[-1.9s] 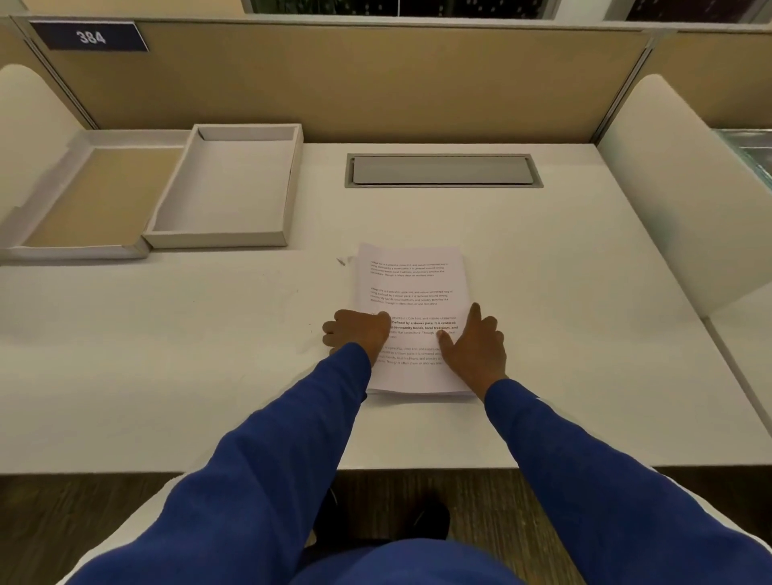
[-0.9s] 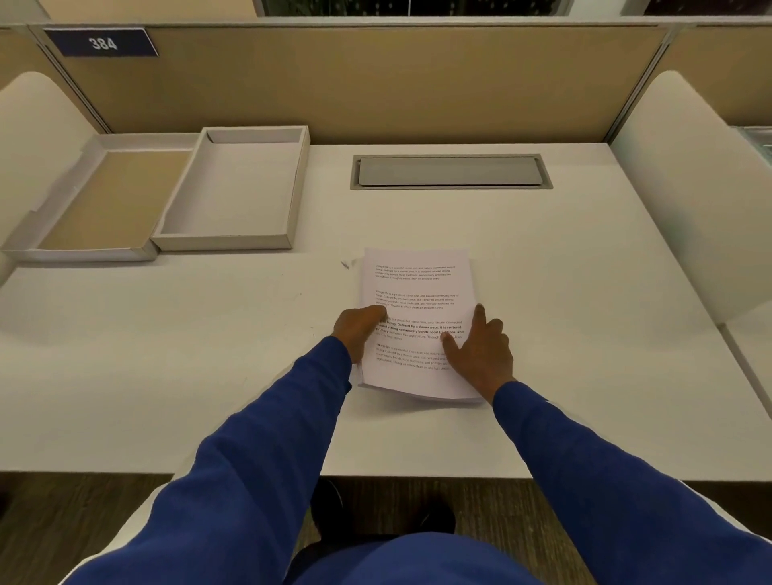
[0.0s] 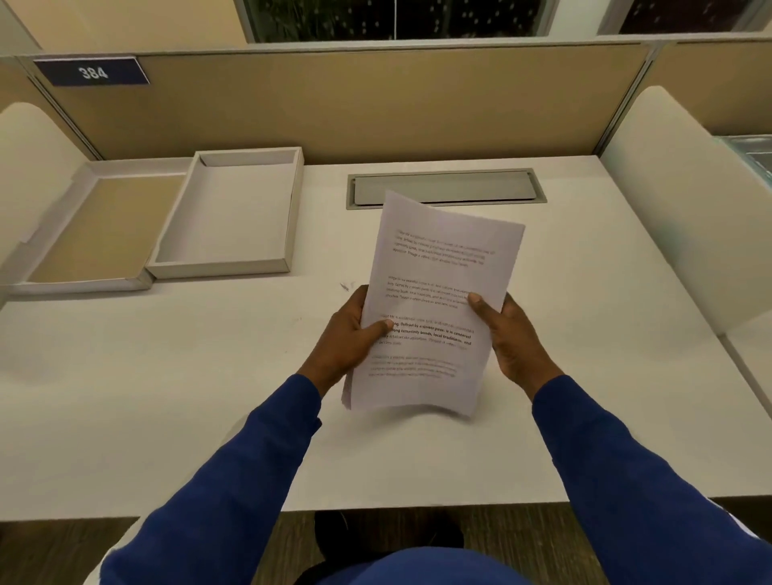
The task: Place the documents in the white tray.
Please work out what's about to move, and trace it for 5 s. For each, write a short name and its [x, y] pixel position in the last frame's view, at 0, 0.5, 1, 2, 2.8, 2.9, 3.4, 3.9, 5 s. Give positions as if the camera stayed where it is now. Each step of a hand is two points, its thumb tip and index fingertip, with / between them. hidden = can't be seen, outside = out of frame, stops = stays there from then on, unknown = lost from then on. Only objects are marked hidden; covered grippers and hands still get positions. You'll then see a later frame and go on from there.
stack of printed papers: [432, 306] [431, 287] [431, 268] [438, 276] [443, 293] [442, 289] [422, 292] [268, 266] [159, 179]
left hand: [393, 320]/[388, 292] [381, 315]/[374, 289] [352, 220]/[382, 242] [391, 286]/[380, 264] [393, 322]/[388, 303] [393, 321]/[387, 301] [381, 335]/[376, 316] [284, 306]/[282, 294] [196, 227]/[195, 223]
right hand: [470, 294]/[469, 283] [471, 295]/[474, 273] [513, 221]/[491, 236] [480, 277]/[489, 251] [468, 316]/[477, 293] [468, 318]/[477, 294] [456, 318]/[461, 302] [353, 292]/[358, 282] [248, 206]/[262, 209]

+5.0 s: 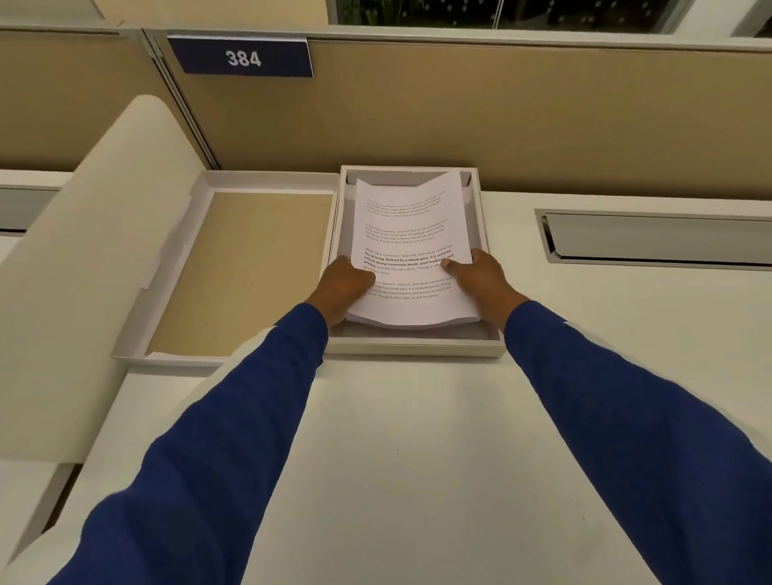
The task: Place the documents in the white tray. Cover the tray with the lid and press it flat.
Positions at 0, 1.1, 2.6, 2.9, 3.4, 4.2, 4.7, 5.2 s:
stack of printed papers: [410, 251] [481, 386] [481, 386] [481, 386] hidden hidden hidden hidden
white box tray: [413, 263] [412, 262] [507, 451] [507, 451] [507, 451] hidden hidden hidden
green and white box lid: [241, 268] [241, 268] [393, 246] [414, 261] [414, 276] [415, 282] stops
left hand: [370, 281]/[360, 272] [276, 326]/[237, 317] [360, 348]/[376, 297] [388, 339]/[346, 296] [316, 338]/[323, 364] [322, 362]/[321, 378] [376, 330]/[338, 293] [380, 327]/[341, 290]
right hand: [443, 258]/[450, 259] [391, 357]/[397, 337] [534, 189]/[480, 217] [503, 273]/[497, 273] [519, 311]/[514, 310] [508, 350]/[516, 343] [465, 322]/[497, 285] [423, 246]/[461, 214]

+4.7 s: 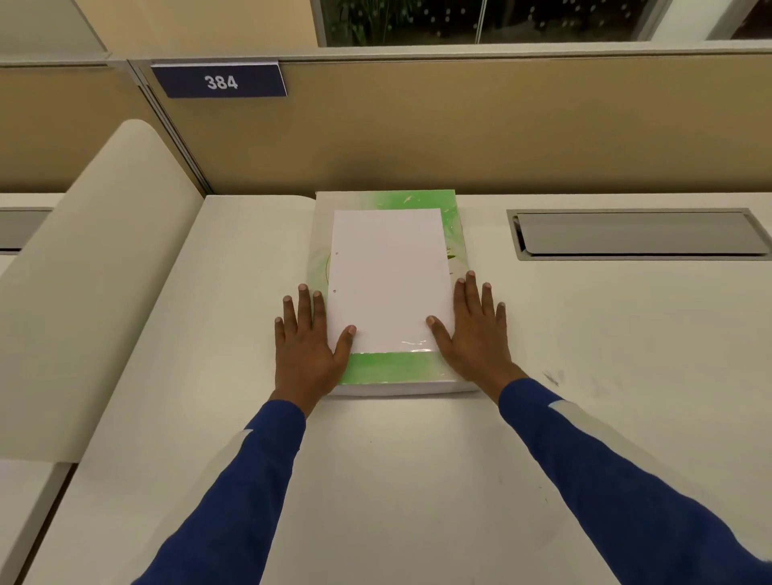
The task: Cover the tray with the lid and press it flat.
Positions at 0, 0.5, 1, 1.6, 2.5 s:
green and white box lid: [390, 287] [391, 286] [389, 286] [386, 281] [391, 255]
left hand: [349, 328]/[314, 296] [352, 326]/[317, 293] [352, 325]/[315, 290] [350, 325]/[316, 292] [353, 292]/[324, 272]
right hand: [434, 319]/[465, 283] [394, 248]/[430, 217] [323, 251]/[335, 222] [432, 314]/[465, 283] [438, 297]/[473, 264]

